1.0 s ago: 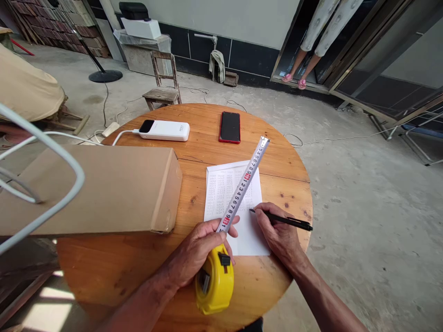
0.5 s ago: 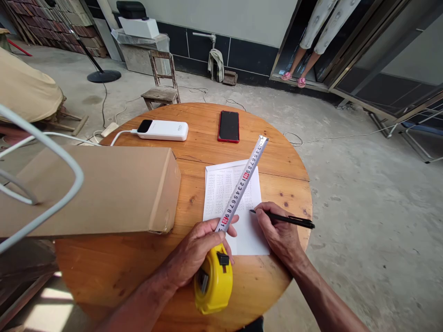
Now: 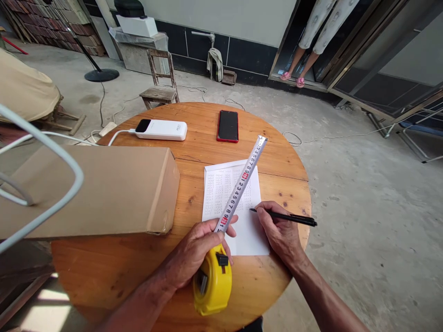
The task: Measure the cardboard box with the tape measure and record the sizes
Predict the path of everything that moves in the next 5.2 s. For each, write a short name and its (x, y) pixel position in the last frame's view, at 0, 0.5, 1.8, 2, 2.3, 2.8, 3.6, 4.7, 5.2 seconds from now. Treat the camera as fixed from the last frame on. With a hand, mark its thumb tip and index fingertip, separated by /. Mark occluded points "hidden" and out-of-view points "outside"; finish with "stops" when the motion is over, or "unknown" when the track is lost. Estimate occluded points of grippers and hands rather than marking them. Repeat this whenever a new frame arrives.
yellow tape measure: (213, 279) (213, 279) (213, 279) (212, 280) (212, 280) (213, 280) (213, 280) (205, 293) (205, 323)
black pen: (284, 217) (282, 216) (284, 216) (291, 215) (287, 214) (285, 215) (298, 220) hidden hidden
left hand: (227, 234)/(233, 238) (227, 234)/(232, 237) (227, 233)/(235, 240) (227, 233)/(235, 238) (227, 232)/(235, 237) (226, 233)/(234, 238) (227, 233)/(234, 238) (216, 245)/(220, 242) (215, 258)/(222, 255)
right hand: (260, 209)/(256, 213) (260, 209)/(256, 213) (261, 210)/(257, 213) (265, 208)/(262, 213) (263, 208)/(260, 212) (262, 209)/(259, 212) (272, 204)/(267, 200) (250, 239)/(246, 219) (255, 261)/(259, 233)

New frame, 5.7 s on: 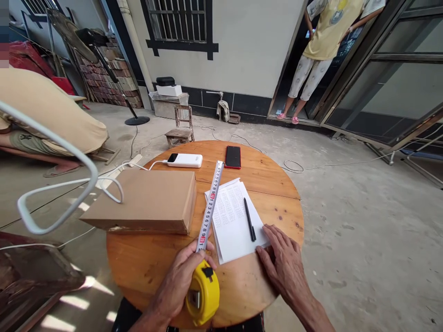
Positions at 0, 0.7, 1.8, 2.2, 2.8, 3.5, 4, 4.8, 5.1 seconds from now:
yellow tape measure: (203, 292) (200, 283) (187, 309) (188, 303) (185, 304) (180, 303) (180, 297) stops
black pen: (249, 219) (249, 219) (249, 219) (236, 242) (237, 253) (224, 251) (208, 222) (220, 221) (208, 218)
left hand: (208, 249)/(213, 249) (208, 243)/(211, 243) (196, 258)/(203, 250) (198, 259)/(207, 251) (194, 263)/(203, 256) (193, 259)/(202, 254) (193, 253)/(203, 251) (194, 253)/(204, 248) (193, 252)/(205, 247)
right hand: (262, 248)/(262, 230) (259, 278)/(259, 252) (224, 254)/(220, 245) (254, 244)/(242, 236) (255, 237)/(251, 234) (250, 239)/(248, 237) (231, 226)/(227, 223) (232, 224)/(232, 228) (219, 222)/(219, 229)

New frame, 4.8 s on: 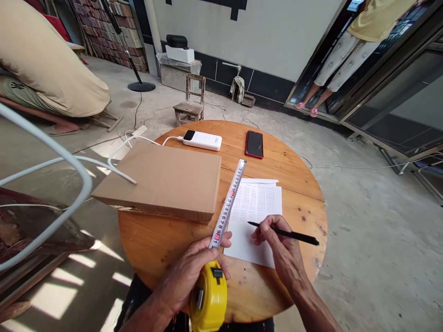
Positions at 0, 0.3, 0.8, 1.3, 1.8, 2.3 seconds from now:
yellow tape measure: (209, 296) (208, 293) (208, 291) (208, 293) (206, 297) (12, 324)
black pen: (284, 232) (267, 226) (259, 223) (256, 231) (238, 225) (167, 242)
left hand: (219, 249)/(230, 244) (218, 247)/(229, 242) (218, 245)/(228, 244) (218, 249)/(228, 245) (213, 257)/(228, 250) (49, 259)/(90, 241)
right hand: (264, 224)/(262, 227) (248, 219)/(246, 225) (244, 218)/(242, 225) (249, 219)/(243, 210) (256, 220)/(247, 208) (192, 168)/(200, 151)

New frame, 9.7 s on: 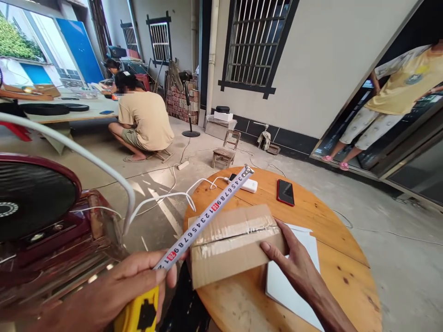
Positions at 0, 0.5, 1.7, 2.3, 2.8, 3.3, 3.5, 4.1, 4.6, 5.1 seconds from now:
yellow tape measure: (140, 312) (179, 273) outside outside (259, 316) (261, 320) (270, 326) (271, 309) (265, 300) (264, 299)
black pen: hidden (307, 269) (308, 267) (317, 281) outside (329, 309) (338, 307) (322, 282) (318, 274) (309, 278)
brown cardboard box: (234, 245) (231, 208) stops
left hand: (169, 265)/(170, 282) (198, 235)/(201, 245) (247, 305)/(247, 302) (305, 296)/(306, 306) (271, 281)/(274, 288) (269, 280)/(271, 286) (277, 282)/(281, 291) (276, 272)/(280, 280) (274, 269)/(278, 275) (274, 269)/(282, 276)
right hand: (264, 240)/(270, 219) (263, 249)/(271, 228) (314, 275)/(308, 273) (324, 289)/(316, 285) (385, 330)/(360, 310) (315, 298)/(306, 287) (322, 295)/(312, 279) (305, 269)/(297, 265) (297, 263)/(292, 268) (289, 265)/(284, 269)

